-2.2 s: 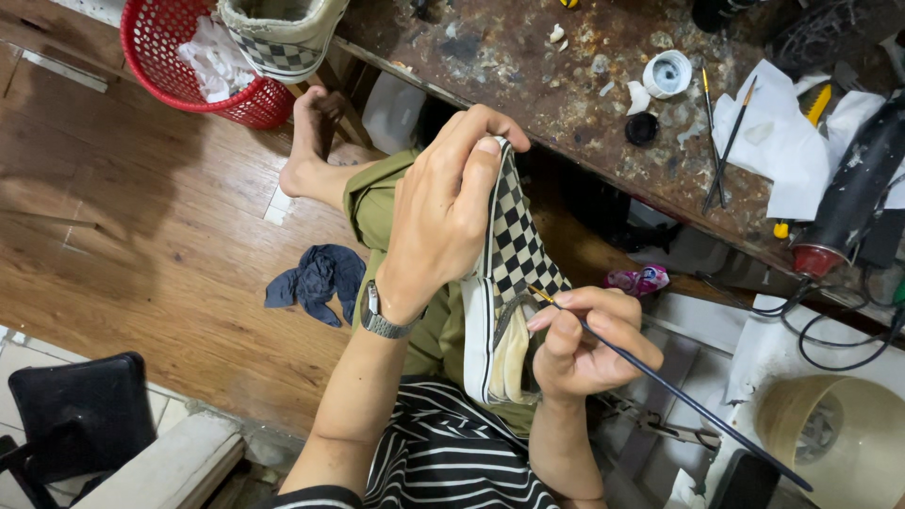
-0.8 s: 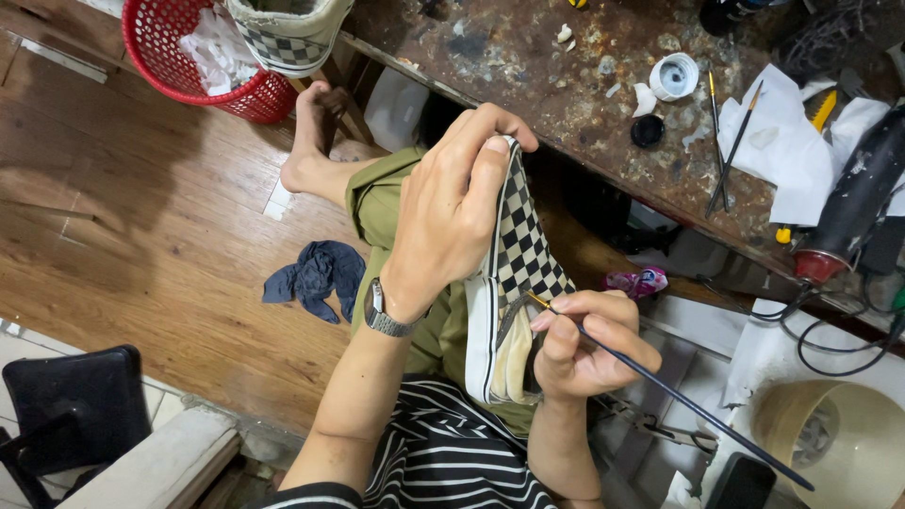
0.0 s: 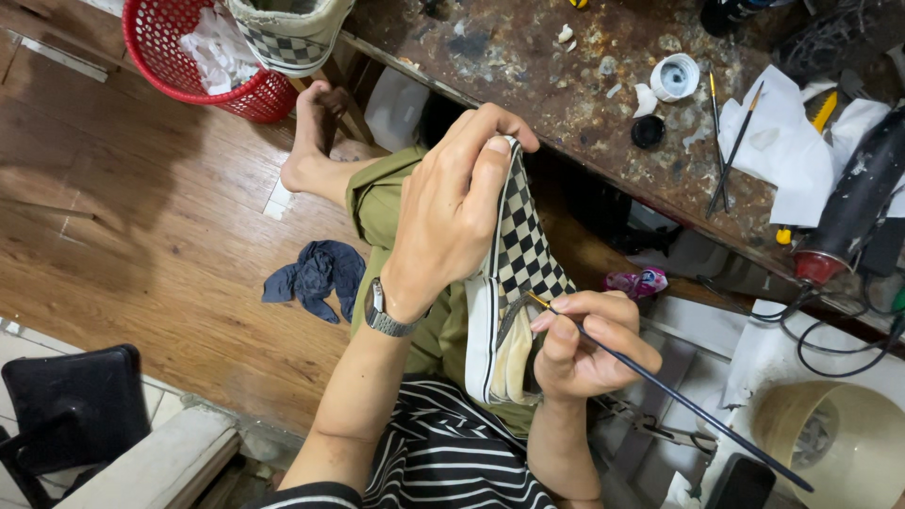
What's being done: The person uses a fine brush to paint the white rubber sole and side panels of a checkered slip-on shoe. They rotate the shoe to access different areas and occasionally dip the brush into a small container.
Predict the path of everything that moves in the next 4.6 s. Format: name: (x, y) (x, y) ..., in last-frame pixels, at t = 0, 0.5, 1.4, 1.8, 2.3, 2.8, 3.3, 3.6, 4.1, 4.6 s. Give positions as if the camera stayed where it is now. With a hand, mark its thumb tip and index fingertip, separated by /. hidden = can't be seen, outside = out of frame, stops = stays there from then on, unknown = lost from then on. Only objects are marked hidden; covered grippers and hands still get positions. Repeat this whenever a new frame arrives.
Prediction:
checkered slip-on shoe: (511, 274) (511, 275) (513, 275) (533, 290) (531, 284) (530, 287) (529, 284) stops
long dark blue fine paintbrush: (670, 390) (669, 389) (673, 388) (801, 218) (755, 146) (757, 145) (702, 393) (697, 382) (691, 382) (687, 381)
left hand: (500, 143)/(534, 145) (500, 141)/(533, 147) (504, 140)/(537, 146) (517, 143)/(546, 147) (517, 143)/(545, 146) (518, 144)/(544, 146) (510, 146)/(540, 154) stops
right hand: (562, 322)/(593, 328) (558, 324)/(592, 327) (565, 321)/(595, 326) (730, 175)/(770, 184) (692, 133)/(712, 127) (688, 131)/(710, 127) (597, 324)/(633, 330) (593, 317)/(627, 320) stops

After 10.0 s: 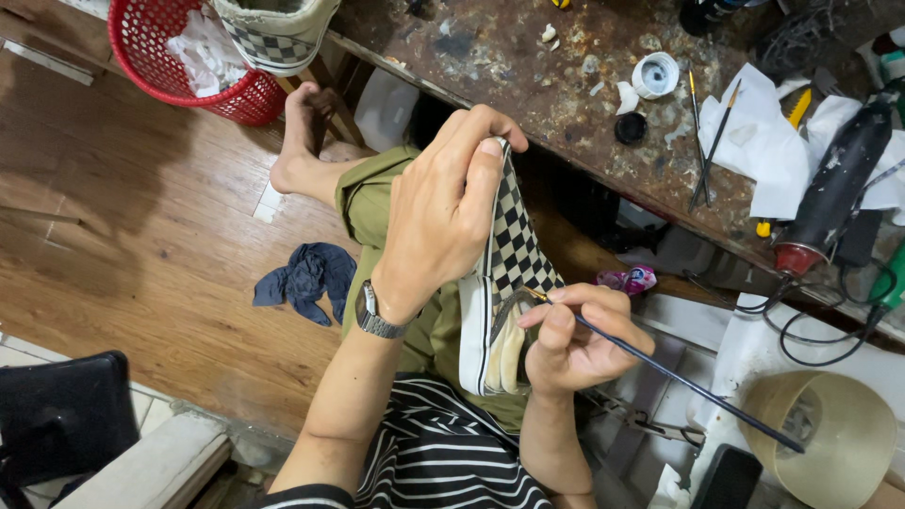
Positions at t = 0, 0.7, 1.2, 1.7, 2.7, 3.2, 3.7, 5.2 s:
checkered slip-on shoe: (503, 271) (504, 271) (505, 272) (515, 281) (435, 248) (447, 208) (462, 210) (455, 189)
long dark blue fine paintbrush: (665, 370) (666, 371) (669, 372) (727, 337) (732, 167) (755, 154) (738, 130) (622, 261)
left hand: (485, 143)/(517, 152) (486, 142)/(517, 151) (485, 144)/(517, 152) (475, 140)/(509, 138) (430, 314)/(314, 302) (461, 290)/(357, 282) (471, 300)/(382, 290) (437, 275)/(358, 260)
right hand: (566, 305)/(598, 314) (568, 308)/(599, 316) (571, 308)/(601, 316) (645, 298)/(672, 303) (678, 150)/(704, 143) (693, 135)/(733, 128) (673, 125)/(705, 113) (576, 245)/(576, 241)

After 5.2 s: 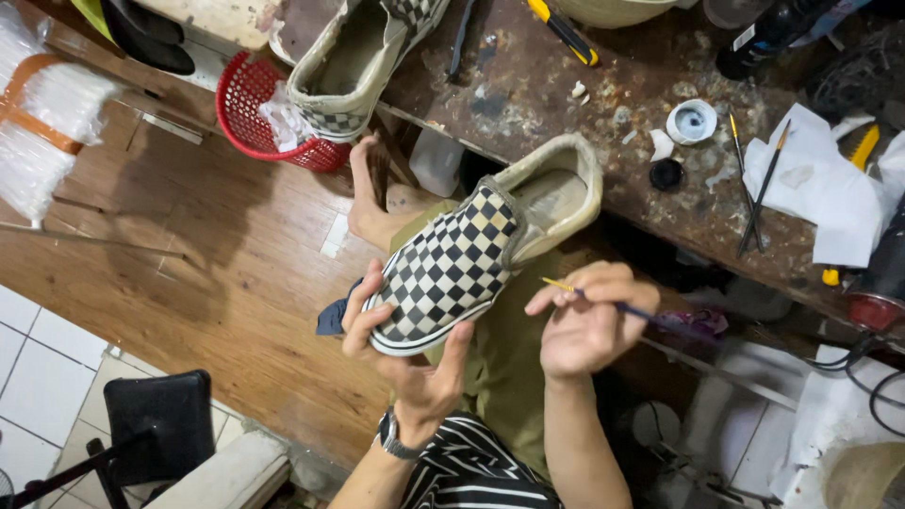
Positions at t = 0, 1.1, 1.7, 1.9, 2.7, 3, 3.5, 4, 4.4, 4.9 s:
long dark blue fine paintbrush: (643, 314) (669, 307) (675, 307) (676, 307) (672, 313) stops
left hand: (461, 323)/(389, 310) (467, 310)/(391, 283) (468, 312)/(393, 286) stops
right hand: (597, 296)/(596, 293) (591, 287)/(577, 277) (566, 280)/(560, 274) (568, 280)/(563, 272) (563, 282)/(560, 276) (565, 284)/(559, 275) stops

